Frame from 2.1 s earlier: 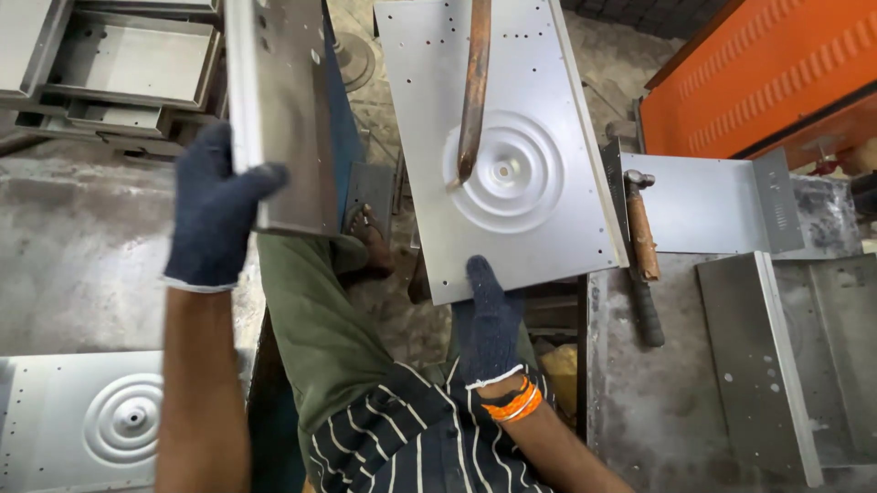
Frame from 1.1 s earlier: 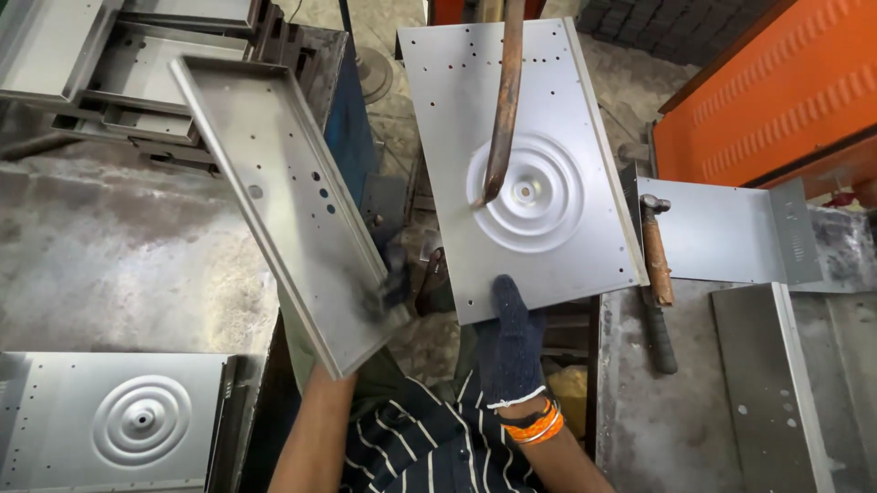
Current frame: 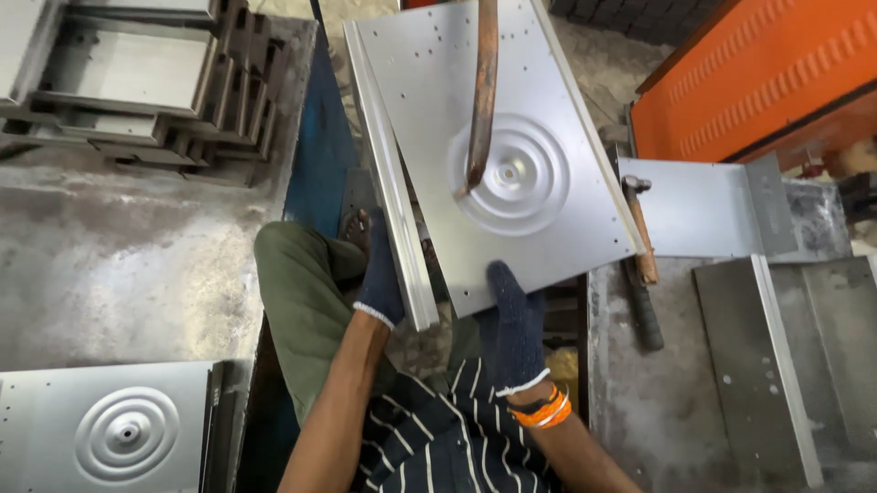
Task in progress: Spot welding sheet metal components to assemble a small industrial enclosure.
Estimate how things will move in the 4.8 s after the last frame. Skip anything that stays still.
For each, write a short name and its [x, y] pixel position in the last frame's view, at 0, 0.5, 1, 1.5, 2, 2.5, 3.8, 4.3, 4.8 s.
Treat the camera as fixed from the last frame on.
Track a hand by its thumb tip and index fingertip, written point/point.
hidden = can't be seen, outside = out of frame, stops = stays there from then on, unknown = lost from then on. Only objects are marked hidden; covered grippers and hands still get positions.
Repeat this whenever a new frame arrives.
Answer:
metal base panel with embossed rings: [500, 151] [498, 147] [502, 145] [508, 137] [541, 79] [538, 80] [465, 144] stops
narrow flanged metal side panel: [391, 178] [391, 167] [396, 163] [400, 148] [439, 94] [436, 100] [406, 235] [405, 233] [411, 229]
left hand: [374, 217]/[412, 222] [393, 216]/[430, 213] [438, 227]/[400, 175] [432, 208]/[407, 150] [450, 134]/[431, 89] [456, 149]/[431, 104] [494, 252]/[405, 235] stops
right hand: [495, 276]/[502, 255] [498, 268]/[501, 251] [502, 283]/[504, 257] [595, 221]/[578, 204] [630, 157]/[614, 147] [635, 152]/[614, 142] [568, 222]/[567, 192] [569, 221]/[562, 200] [569, 218]/[558, 196]

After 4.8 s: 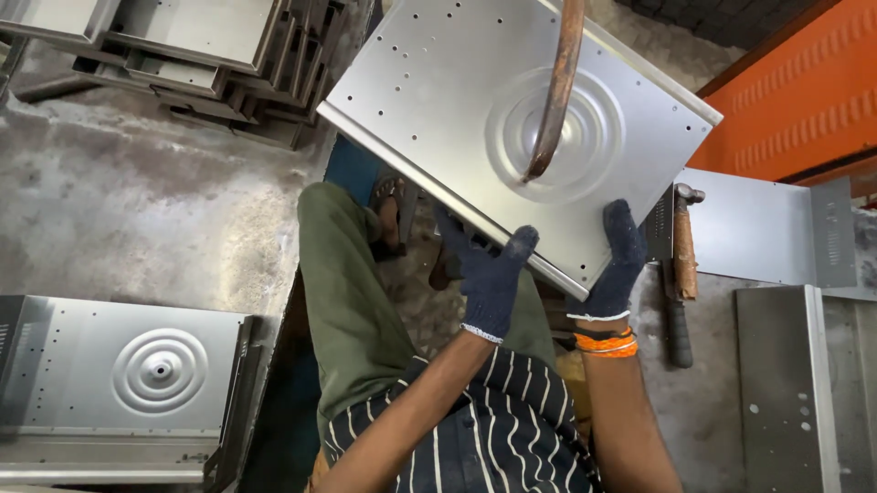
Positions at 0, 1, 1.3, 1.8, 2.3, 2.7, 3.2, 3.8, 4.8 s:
metal base panel with embossed rings: [521, 120] [609, 154] [648, 158] [659, 146] [673, 131] [679, 135] [633, 120] [590, 107] [506, 81]
narrow flanged metal side panel: [449, 203] [557, 254] [593, 257] [611, 254] [641, 236] [645, 243] [597, 226] [552, 214] [475, 188]
left hand: [533, 235]/[440, 204] [459, 126]/[454, 95] [498, 135]/[491, 95] [501, 144]/[493, 106] [567, 217]/[524, 103] [561, 220]/[517, 121] [513, 201]/[488, 107] [481, 191]/[438, 85] [393, 165]/[340, 78]
right hand: [617, 212]/[608, 188] [726, 245]/[714, 235] [769, 253]/[760, 238] [787, 224]/[779, 221] [779, 211]/[789, 195] [789, 205]/[791, 190] [726, 213]/[753, 186] [703, 189]/[709, 166] [642, 140]/[623, 133]

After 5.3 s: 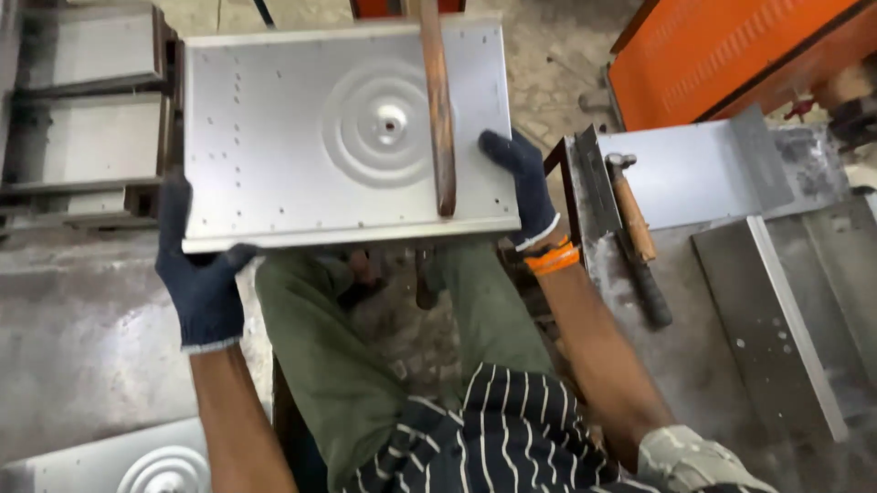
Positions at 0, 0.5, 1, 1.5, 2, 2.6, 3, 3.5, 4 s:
metal base panel with embossed rings: [349, 130] [303, 142] [397, 145] [444, 128] [476, 199] [492, 202] [500, 207] [492, 182] [491, 187]
narrow flanged metal side panel: [354, 238] [304, 249] [401, 253] [482, 177] [395, 215] [399, 226] [406, 232] [396, 199] [401, 207]
left hand: [255, 252]/[177, 181] [178, 246]/[130, 186] [228, 241]/[245, 216] [364, 193]/[354, 191] [387, 138]/[390, 146] [376, 146]/[388, 160] [383, 157]/[396, 163] [370, 118]/[385, 145] [376, 128]/[386, 149]
right hand: [483, 144]/[463, 126] [448, 157]/[434, 138] [552, 154]/[532, 149] [503, 227]/[501, 207] [435, 151]/[471, 171] [424, 159]/[473, 178] [428, 170]/[473, 186] [433, 145]/[463, 161] [436, 148]/[470, 161]

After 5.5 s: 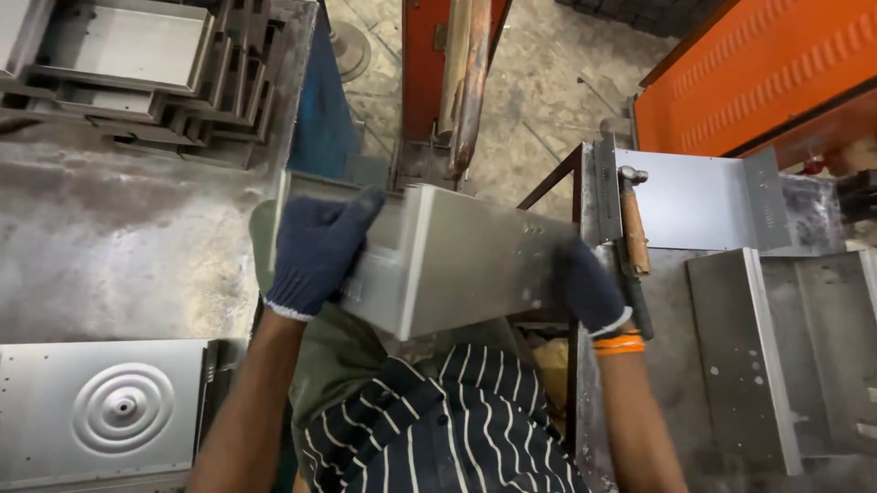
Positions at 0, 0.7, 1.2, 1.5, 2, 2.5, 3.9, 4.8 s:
metal base panel with embossed rings: [397, 281] [374, 165] [375, 152] [380, 152] [381, 152] [394, 140] [388, 132] [466, 277]
narrow flanged metal side panel: [486, 260] [473, 186] [477, 180] [481, 178] [483, 175] [493, 163] [488, 161] [600, 274]
left hand: [367, 192]/[352, 244] [439, 125]/[412, 139] [443, 118]/[417, 132] [450, 119]/[424, 128] [454, 121]/[433, 129] [459, 124]/[443, 130] [463, 102]/[435, 118] [509, 204]/[478, 245]
right hand: [575, 244]/[558, 240] [491, 138]/[486, 132] [491, 141]/[492, 126] [491, 141]/[497, 121] [492, 143]/[501, 120] [498, 126]/[497, 117] [511, 111]/[500, 136] [601, 190]/[545, 210]

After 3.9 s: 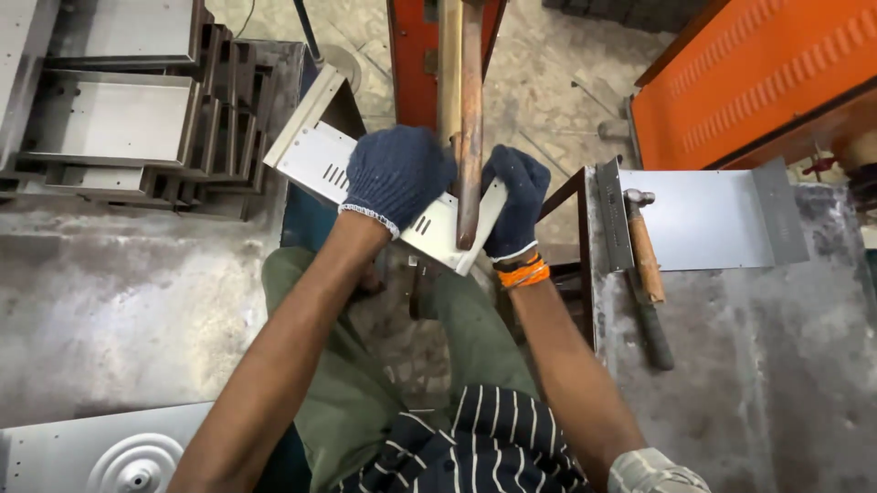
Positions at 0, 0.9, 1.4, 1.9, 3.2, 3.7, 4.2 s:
metal base panel with embossed rings: [377, 203] [468, 370] [688, 466] [815, 390] [781, 432] hidden hidden
narrow flanged metal side panel: [482, 226] [611, 362] outside [759, 380] [722, 434] hidden hidden
metal base panel with embossed rings: [107, 463] [107, 463] [107, 463] [107, 463] [107, 463] [107, 463] outside
left hand: [453, 148]/[425, 164] [508, 265]/[479, 305] outside/[767, 483] [764, 457]/[765, 433] [558, 395]/[560, 374] [359, 360]/[359, 345] [241, 468]/[234, 474]
right hand: [503, 152]/[493, 177] [602, 245]/[546, 262] outside [812, 316]/[806, 336] [431, 353]/[433, 333] [421, 357]/[422, 342] [412, 360]/[407, 346]

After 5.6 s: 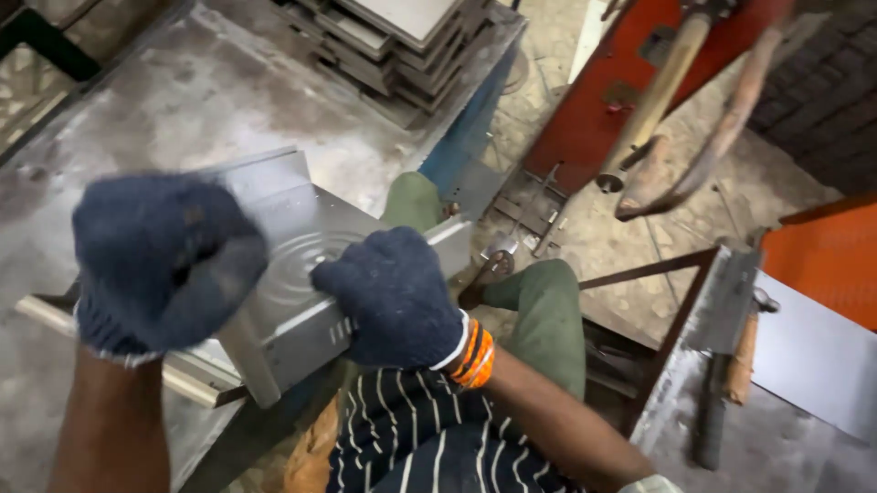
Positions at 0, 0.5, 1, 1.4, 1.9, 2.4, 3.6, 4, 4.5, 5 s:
metal base panel with embossed rings: [295, 267] [662, 128] outside [718, 175] [684, 177] [675, 203] [667, 198] [667, 194] [670, 180] [676, 170]
narrow flanged metal side panel: hidden hidden outside outside outside outside [527, 185] [559, 171] [574, 149] [582, 142]
left hand: [239, 246]/[245, 250] [443, 184]/[470, 158] [688, 350]/[690, 327] [616, 276]/[617, 267] [538, 227]/[548, 226] [350, 13]/outside [489, 212]/[495, 239] [503, 200]/[527, 222] [509, 180]/[536, 207] [518, 183]/[546, 198]
right hand: [342, 328]/[320, 282] [669, 250]/[706, 222] [734, 358]/[708, 321] [654, 283]/[665, 269] [576, 280]/[594, 269] [575, 298]/[589, 290] [566, 311]/[588, 290] [570, 316]/[596, 297] [591, 287]/[594, 274] [592, 284]/[598, 272]

